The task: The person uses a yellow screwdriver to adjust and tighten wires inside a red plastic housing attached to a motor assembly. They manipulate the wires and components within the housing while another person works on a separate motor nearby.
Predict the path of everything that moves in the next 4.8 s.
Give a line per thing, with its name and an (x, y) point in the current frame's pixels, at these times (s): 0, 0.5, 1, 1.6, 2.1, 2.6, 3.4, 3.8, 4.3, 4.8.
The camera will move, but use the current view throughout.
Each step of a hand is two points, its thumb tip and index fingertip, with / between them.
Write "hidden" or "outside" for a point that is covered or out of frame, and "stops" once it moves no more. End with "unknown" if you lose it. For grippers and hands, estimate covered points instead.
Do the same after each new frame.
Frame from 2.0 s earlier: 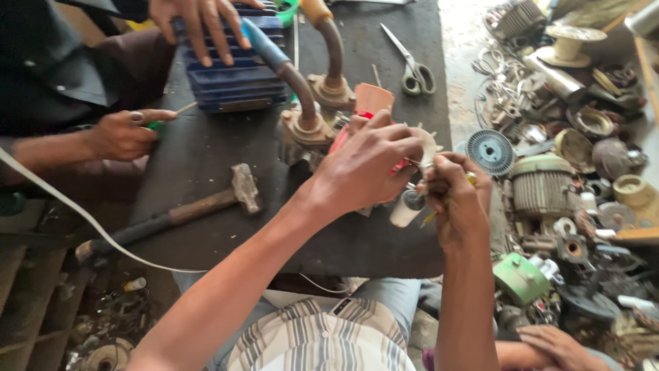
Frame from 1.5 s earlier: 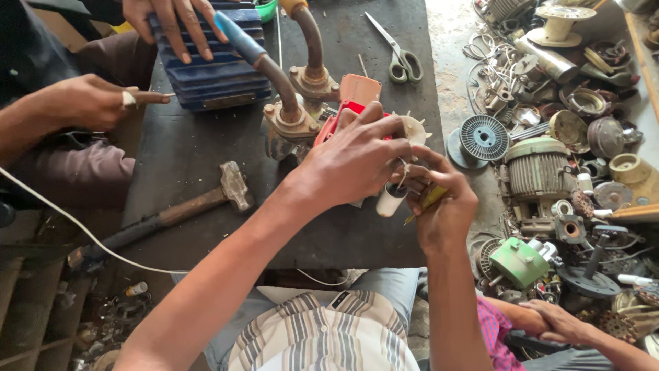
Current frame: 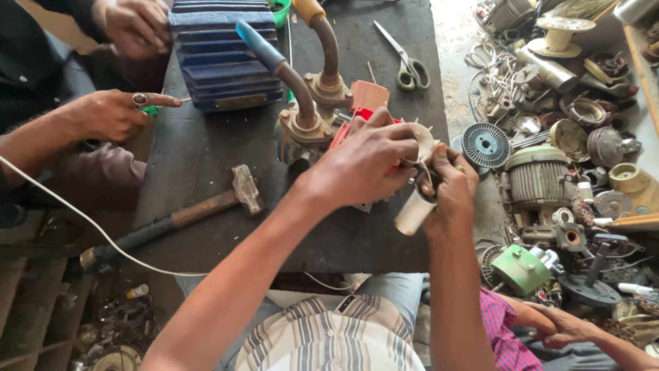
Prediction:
yellow screwdriver: (458, 170) (447, 186) (434, 210) (470, 190) (449, 193) (431, 216) (471, 184) (479, 176) (556, 185) (470, 192)
white cylindrical capacitor: (414, 212) (428, 224) (415, 214) (420, 226) (433, 224) (430, 215) (424, 199) (430, 197) (438, 193) (451, 190)
strip of beige tape: (424, 147) (416, 167) (406, 191) (444, 168) (442, 165) (399, 194) (448, 163) (447, 158) (538, 155) hidden
left hand: (411, 171)/(405, 166) (404, 176)/(439, 158) (406, 185)/(408, 178) (415, 180)/(414, 172) (405, 180)/(421, 167) (407, 177)/(405, 171) (424, 185)/(417, 167) (423, 174)/(416, 161) (418, 172)/(410, 165) (407, 187)/(404, 172)
right hand: (446, 143)/(434, 150) (480, 148)/(436, 158) (409, 193)/(422, 176) (459, 163)/(454, 169) (439, 162)/(435, 166) (407, 195)/(425, 180) (464, 154)/(463, 155) (456, 143)/(455, 146) (546, 149)/(545, 156) (462, 188)/(452, 170)

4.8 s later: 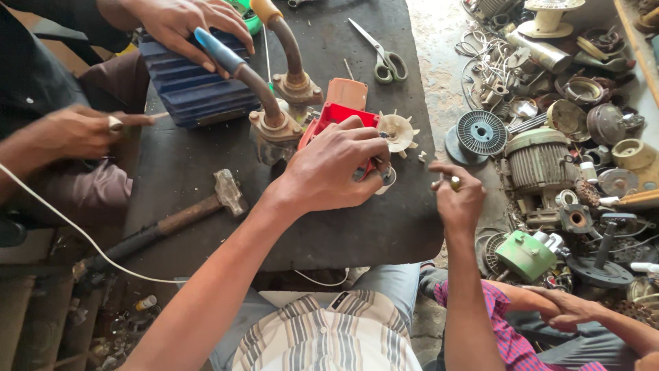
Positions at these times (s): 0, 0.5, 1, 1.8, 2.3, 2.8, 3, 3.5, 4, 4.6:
yellow screwdriver: (453, 183) (408, 196) (408, 248) (421, 235) (438, 227) (419, 84) (398, 87) (442, 166) hidden hidden
white cylindrical capacitor: (385, 181) (383, 185) (383, 254) (388, 227) (402, 220) (393, 90) (370, 95) stops
left hand: (377, 183)/(373, 169) (376, 167)/(378, 163) (372, 169)/(371, 167) (327, 108)/(340, 98) (349, 155)/(353, 142) (344, 143)/(339, 139) (342, 144)/(337, 140) (318, 165)/(310, 137) (329, 246)/(345, 236) (319, 280)/(332, 267)
right hand: (445, 180)/(433, 162) (390, 177)/(390, 170) (387, 243)/(385, 245) (407, 218)/(405, 217) (425, 207)/(425, 209) (407, 72)/(409, 75) (379, 78)/(388, 74) (417, 150)/(416, 152) (346, 251)/(340, 238) (334, 278)/(335, 253)

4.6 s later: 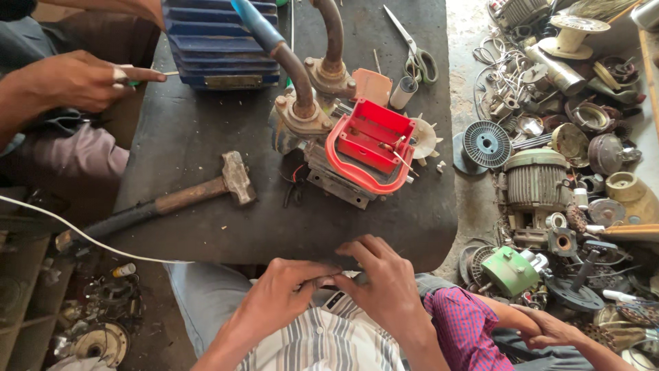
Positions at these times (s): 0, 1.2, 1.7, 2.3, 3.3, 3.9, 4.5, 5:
yellow screwdriver: hidden (467, 220) (403, 229) (415, 205) (429, 232) (415, 195) (452, 180) (373, 149)
pump motor with red housing and pipes: (341, 151) (341, 151) (339, 146) (342, 166) (330, 186) (328, 206) (338, 184) (338, 184)
left hand: (321, 278)/(335, 266) (295, 218)/(306, 239) (306, 57)/(319, 69) (313, 131)/(316, 131) (292, 208)/(269, 175) (258, 222)/(235, 196) (319, 168)/(318, 155) (318, 175)/(317, 155)
right hand: (336, 279)/(342, 252) (453, 209)/(464, 189) (380, 214)/(389, 193) (392, 192)/(403, 176) (417, 218)/(420, 208) (401, 195)/(419, 176) (439, 182)/(473, 159) (371, 155)/(382, 120)

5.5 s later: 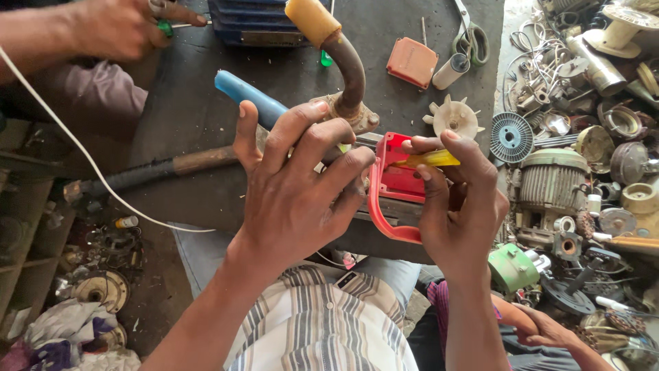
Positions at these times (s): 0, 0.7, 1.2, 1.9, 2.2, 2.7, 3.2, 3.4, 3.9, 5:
yellow screwdriver: (430, 159) (436, 160) (424, 156) (405, 148) (407, 147) (402, 147) (413, 169) (412, 163) hidden (425, 140)
left hand: (358, 176)/(365, 162) (355, 177)/(366, 164) (358, 174)/(369, 164) (358, 174)/(367, 164) (364, 173)/(368, 162) (367, 175)/(368, 167) (359, 191)/(366, 177) (360, 189)/(367, 174) (355, 183)/(365, 171) (356, 176)/(365, 166)
right hand: (432, 163)/(449, 133) (432, 165)/(455, 138) (425, 159)/(443, 127) (450, 117)/(433, 127) (470, 124)/(445, 134) (466, 115)/(441, 127) (498, 132)/(470, 143) (500, 134)/(473, 139) (437, 165)/(415, 170) (488, 104)/(464, 114)

